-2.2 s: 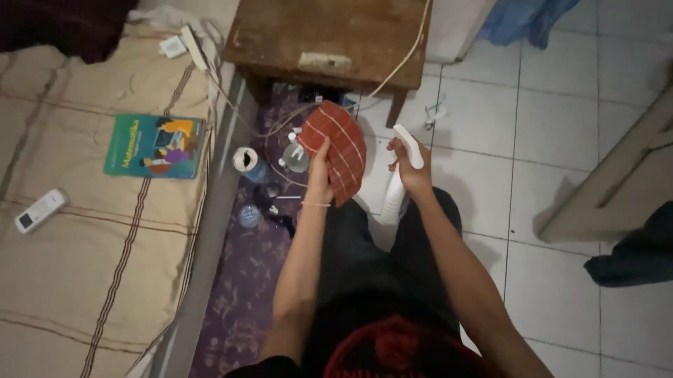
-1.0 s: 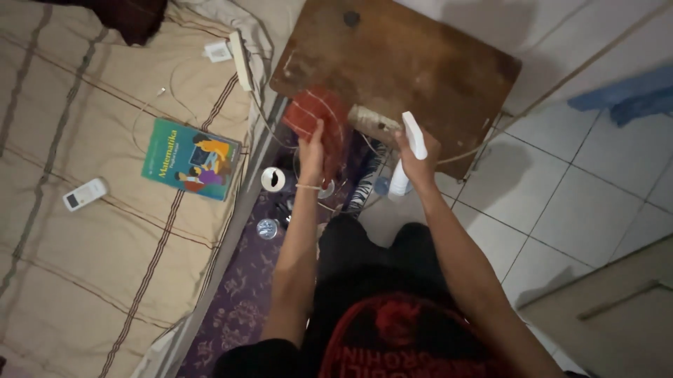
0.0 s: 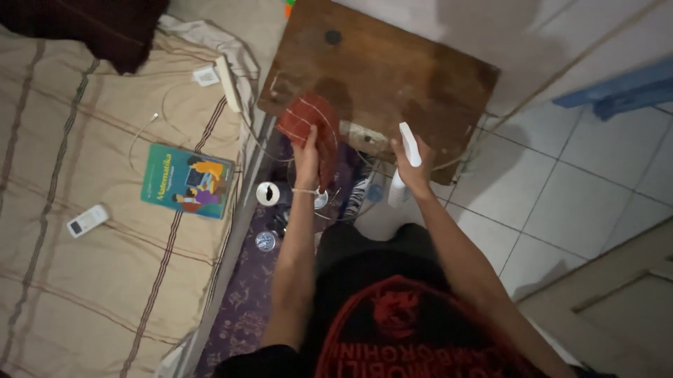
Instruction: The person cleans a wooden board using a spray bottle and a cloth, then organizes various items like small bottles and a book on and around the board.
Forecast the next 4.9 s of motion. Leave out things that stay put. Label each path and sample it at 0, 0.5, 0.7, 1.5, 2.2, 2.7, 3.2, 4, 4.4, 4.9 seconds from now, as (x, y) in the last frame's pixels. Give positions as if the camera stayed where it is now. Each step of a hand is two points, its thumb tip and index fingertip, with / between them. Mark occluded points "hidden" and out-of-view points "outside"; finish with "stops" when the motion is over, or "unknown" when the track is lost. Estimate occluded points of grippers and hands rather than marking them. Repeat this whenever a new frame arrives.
red striped cloth: (313, 128) (349, 130) (357, 133) (398, 215) (371, 235) (346, 229) (317, 222) (358, 221) (362, 224) (356, 218)
white spray bottle: (405, 162) (437, 185) (438, 191) (460, 233) (433, 246) (405, 233) (367, 219) (433, 235) (412, 216) (393, 214)
left hand: (322, 117)/(306, 123) (359, 119)/(341, 120) (370, 126)/(353, 122) (409, 212)/(390, 199) (379, 234)/(362, 219) (353, 228)/(341, 215) (321, 218)/(307, 206) (365, 216)/(351, 208) (365, 215)/(354, 213) (357, 212)/(353, 208)
right hand: (396, 139)/(402, 143) (442, 155)/(449, 153) (440, 160)/(448, 166) (465, 209)/(461, 215) (430, 220)/(433, 224) (394, 211)/(400, 214) (345, 203)/(357, 199) (428, 218)/(439, 213) (400, 207)/(410, 206) (385, 209)/(395, 205)

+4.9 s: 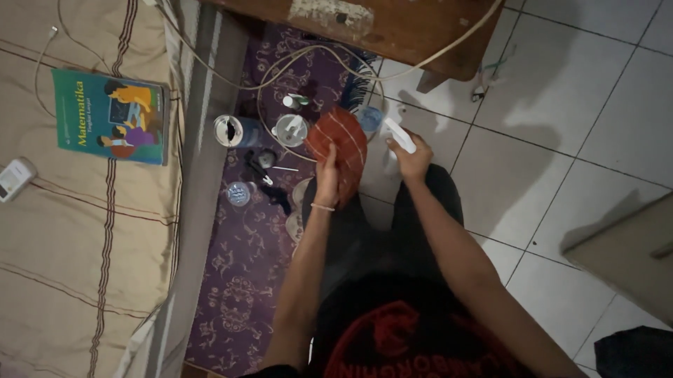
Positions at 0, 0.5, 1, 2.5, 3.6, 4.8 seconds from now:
red striped cloth: (341, 147) (339, 150) (334, 126) (334, 93) (427, 0) outside
white power strip cable: (452, 45) (452, 45) (452, 45) (487, 19) (510, 48) (489, 14)
left hand: (338, 135)/(337, 135) (339, 131)/(332, 133) (328, 110)/(320, 111) (301, 87)/(322, 77) (458, 21)/(459, 1) outside
right hand: (385, 139)/(400, 132) (404, 144)/(425, 128) outside outside (501, 50)/(499, 56) (484, 10)/(479, 31)

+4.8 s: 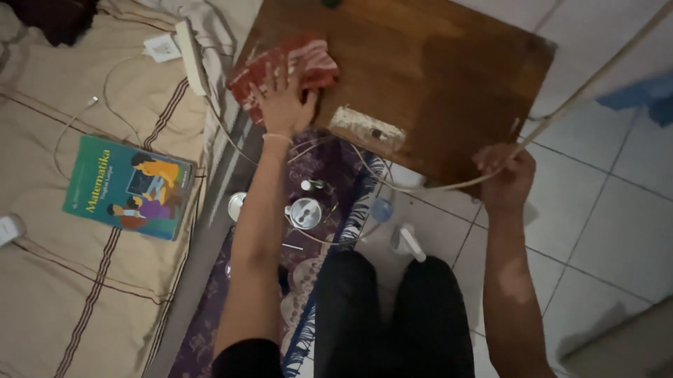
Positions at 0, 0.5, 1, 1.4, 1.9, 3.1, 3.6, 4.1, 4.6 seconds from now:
red striped cloth: (285, 73) (323, 51) (480, 104) (442, 147) (309, 77) (468, 156) (493, 107) (513, 60) (374, 33)
white power strip cable: (505, 162) (513, 161) (537, 178) (528, 180) (518, 174) (538, 185) (543, 176) (543, 159) (549, 152)
left hand: (317, 89)/(302, 59) (356, 52)/(342, 34) (506, 138)/(508, 115) (454, 174)/(456, 163) (331, 96)/(319, 71) (468, 180)/(489, 167) (502, 147)/(520, 108) (537, 89)/(544, 53) (408, 46)/(384, 12)
right hand: (499, 156)/(494, 171) (507, 154)/(504, 169) (533, 172)/(527, 184) (527, 170)/(523, 182) (519, 166)/(512, 178) (533, 180)/(525, 189) (547, 167)/(532, 178) (545, 151)/(532, 161) (526, 143)/(528, 139)

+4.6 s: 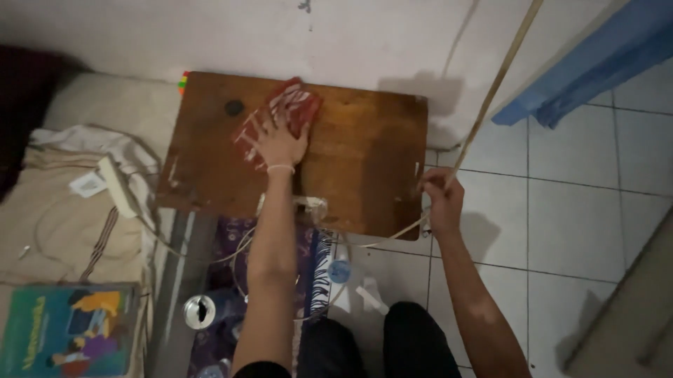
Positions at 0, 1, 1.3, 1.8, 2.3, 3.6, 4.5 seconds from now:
red striped cloth: (277, 123) (248, 163) (210, 134) (265, 116) (197, 100) (264, 108) (182, 129)
white power strip cable: (445, 185) (435, 197) stops
left hand: (308, 126)/(280, 105) (277, 170)/(249, 144) (236, 122)/(208, 112) (283, 130)/(275, 99) (218, 87)/(202, 79) (283, 122)/(273, 93) (200, 141)/(171, 122)
right hand: (424, 183)/(423, 179) (320, 176)/(320, 151) (307, 145)/(307, 124) (304, 134)/(302, 127) (304, 131)/(305, 124) (304, 136)/(307, 129) (306, 135)/(311, 129)

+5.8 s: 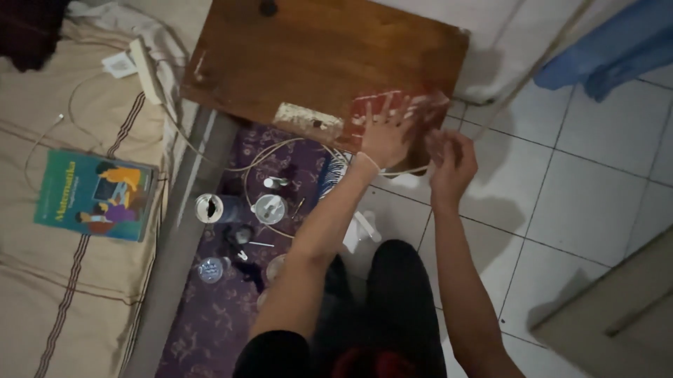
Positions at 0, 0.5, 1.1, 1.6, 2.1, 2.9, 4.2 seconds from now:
red striped cloth: (397, 119) (400, 135) (400, 135) (401, 127) (400, 124) (406, 136) (375, 133)
white power strip cable: (447, 155) (434, 144) (326, 118) (148, 69) (190, 52) (192, 144) (192, 144)
left hand: (413, 139)/(419, 116) (403, 147)/(409, 139) (330, 128)/(326, 124) (149, 54)/(150, 73) (193, 26)/(196, 33) (241, 81)/(202, 57) (367, 168)/(335, 144)
right hand: (452, 141)/(446, 131) (447, 144)/(441, 129) (399, 156)/(419, 139) (388, 149)/(406, 115) (388, 141)/(406, 107) (390, 150)/(394, 120) (376, 160)/(362, 137)

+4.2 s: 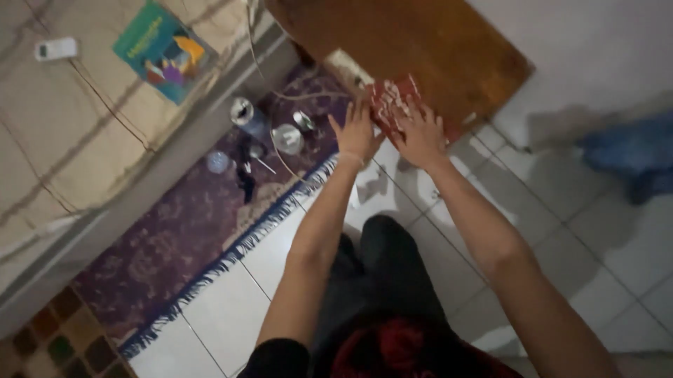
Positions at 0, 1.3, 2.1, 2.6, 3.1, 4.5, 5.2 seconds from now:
red striped cloth: (405, 108) (413, 122) (491, 64) (405, 127) (471, 31) (423, 125) outside
left hand: (383, 135)/(367, 101) (378, 111)/(370, 98) (388, 111)/(385, 100) (361, 111)/(355, 100) (355, 62)/(350, 49) (392, 114)/(387, 101) (350, 49)/(347, 37)
right hand: (394, 131)/(392, 106) (392, 145)/(389, 129) (472, 82)/(493, 51) (399, 138)/(379, 124) (457, 44)/(474, 21) (409, 137)/(400, 125) (416, 12)/outside

